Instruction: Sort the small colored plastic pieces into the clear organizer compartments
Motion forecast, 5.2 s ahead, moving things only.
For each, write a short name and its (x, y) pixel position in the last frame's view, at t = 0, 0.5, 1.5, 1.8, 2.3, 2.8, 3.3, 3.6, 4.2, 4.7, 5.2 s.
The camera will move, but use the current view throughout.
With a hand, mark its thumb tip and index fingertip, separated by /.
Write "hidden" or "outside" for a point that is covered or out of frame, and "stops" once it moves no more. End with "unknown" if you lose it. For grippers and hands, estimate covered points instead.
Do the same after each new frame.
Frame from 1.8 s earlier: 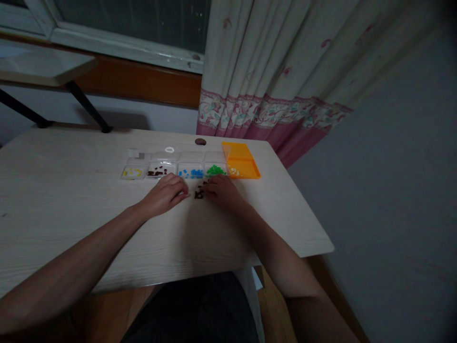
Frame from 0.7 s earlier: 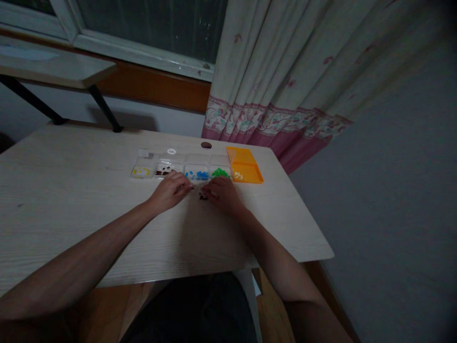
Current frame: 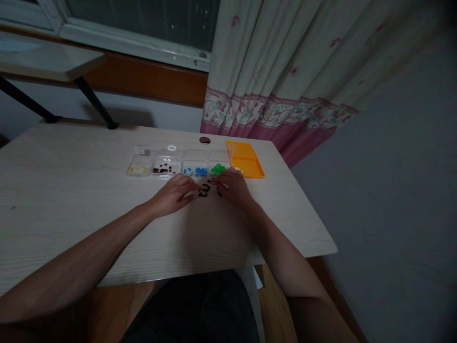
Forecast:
left hand: (196, 196)/(202, 191) (196, 199)/(197, 198) (194, 190)/(195, 187) (194, 191)/(197, 186) (194, 192)/(200, 185) (197, 203)/(198, 197) (197, 199)/(195, 200) (194, 189)/(192, 190) (194, 189)/(194, 187) (192, 186)/(197, 184) (192, 189)/(198, 183)
right hand: (213, 182)/(211, 182) (213, 188)/(210, 187) (206, 193)/(202, 192) (201, 194)/(197, 191) (200, 194)/(197, 192) (210, 187)/(207, 186) (208, 191)/(205, 191) (208, 190)/(204, 191) (208, 192)/(205, 192) (207, 191)/(203, 191) (195, 192)/(193, 191)

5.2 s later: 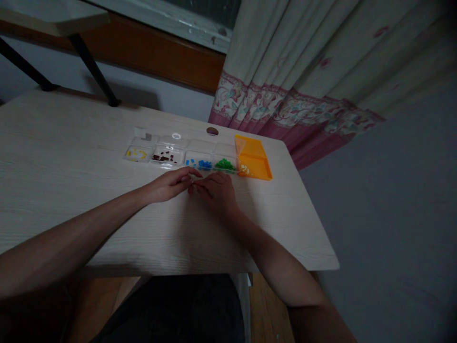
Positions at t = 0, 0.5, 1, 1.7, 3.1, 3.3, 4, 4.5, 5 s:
small dark brown plastic piece: (192, 181) (167, 155) (164, 153) hidden hidden hidden hidden hidden hidden
small dark brown plastic piece: hidden hidden hidden (197, 184) (168, 154) hidden hidden hidden hidden
small dark brown plastic piece: hidden hidden hidden hidden hidden hidden (198, 182) (191, 175) (171, 154)
left hand: (193, 182)/(199, 177) (170, 152)/(171, 148) (166, 151)/(163, 150) (192, 182)/(196, 181) (168, 152)/(166, 150) (176, 158)/(178, 155) (196, 184)/(194, 191) (192, 176)/(192, 179) (171, 154)/(169, 155)
right hand: (195, 186)/(193, 184) (206, 181)/(203, 179) (201, 192)/(200, 188) (201, 187)/(199, 187) (205, 185)/(203, 184) (207, 181)/(205, 180) (202, 186)/(197, 183) (206, 183)/(201, 179) (210, 192)/(207, 189)

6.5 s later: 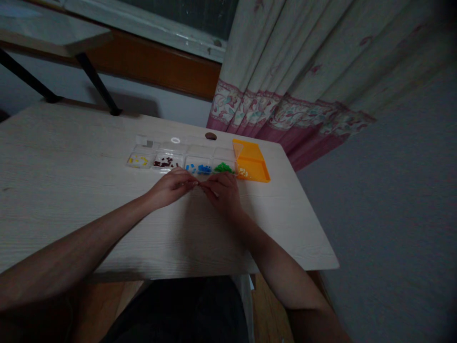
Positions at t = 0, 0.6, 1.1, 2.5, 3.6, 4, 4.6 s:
small dark brown plastic piece: (199, 184) (195, 181) (165, 157) hidden hidden hidden hidden
small dark brown plastic piece: hidden hidden hidden (197, 186) (169, 156) stops
left hand: (196, 185)/(198, 186) (194, 183)/(195, 186) (165, 156)/(164, 157) (193, 190)/(200, 186) (167, 157)/(166, 158) stops
right hand: (202, 186)/(200, 185) (202, 187)/(196, 185) (213, 190)/(211, 188) (207, 188)/(204, 187) (224, 175)/(219, 174) (214, 185)/(213, 183) (215, 184)/(213, 183)

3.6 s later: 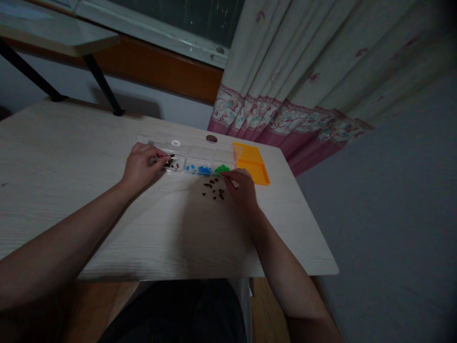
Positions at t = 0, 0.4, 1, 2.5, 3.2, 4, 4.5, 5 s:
small dark brown plastic piece: hidden hidden hidden (199, 192) (183, 174) (168, 159) stops
left hand: (168, 158)/(167, 158) (169, 160)/(168, 158) (168, 159)/(166, 158) (201, 191)/(199, 201) (187, 170)/(181, 178) (168, 157)/(166, 164) (167, 156)/(167, 155) (168, 157)/(169, 157)
right hand: (224, 177)/(219, 175) (214, 186)/(213, 184) (215, 185)/(212, 184) (199, 194)/(201, 193) (206, 197)/(204, 192) (212, 192)/(210, 191) (214, 189)/(212, 188) (211, 188)/(207, 187)

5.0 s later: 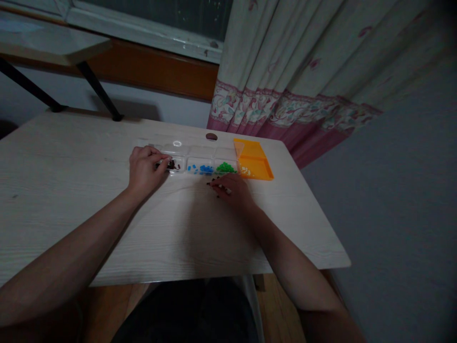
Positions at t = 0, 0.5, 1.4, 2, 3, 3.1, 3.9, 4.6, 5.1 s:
left hand: (168, 160)/(169, 159) (170, 162)/(170, 159) (170, 162)/(170, 160) (160, 161)/(167, 152) (201, 195)/(205, 189) (201, 196)/(206, 189) (200, 195)/(205, 191) stops
right hand: (213, 187)/(210, 186) (212, 188)/(209, 187) (222, 179)/(219, 177) (223, 176)/(220, 176) (204, 191)/(203, 188) stops

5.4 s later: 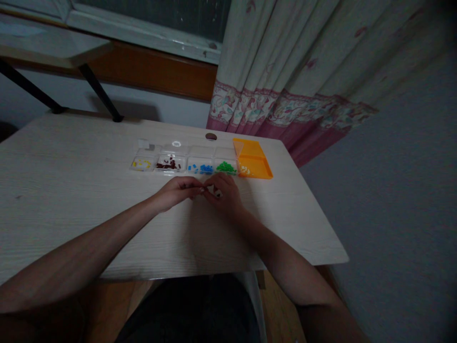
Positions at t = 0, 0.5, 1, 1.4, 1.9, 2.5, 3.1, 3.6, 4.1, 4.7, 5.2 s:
small dark brown plastic piece: (204, 189) (197, 177) (173, 159) (173, 159) (171, 158) (170, 157) hidden hidden hidden hidden hidden
small dark brown plastic piece: hidden hidden hidden hidden hidden hidden (207, 180) (200, 181) (188, 173) (167, 157) (166, 159)
left hand: (204, 191)/(204, 191) (197, 178)/(198, 182) (171, 160)/(171, 159) (171, 158)/(171, 158) (169, 158)/(169, 157) (167, 157)/(169, 156) (193, 181)/(200, 178) (200, 183)/(201, 184) (191, 173)/(191, 177) (168, 156)/(165, 161) (166, 157)/(164, 160)
right hand: (203, 189)/(203, 188) (206, 189)/(198, 180) (221, 180)/(219, 180) (214, 184)/(213, 181) (213, 183)/(213, 182) (214, 182)/(213, 182) (209, 181)/(207, 180) (203, 185)/(200, 184) (218, 175)/(215, 174) (212, 183)/(209, 181) (211, 183)/(211, 182)

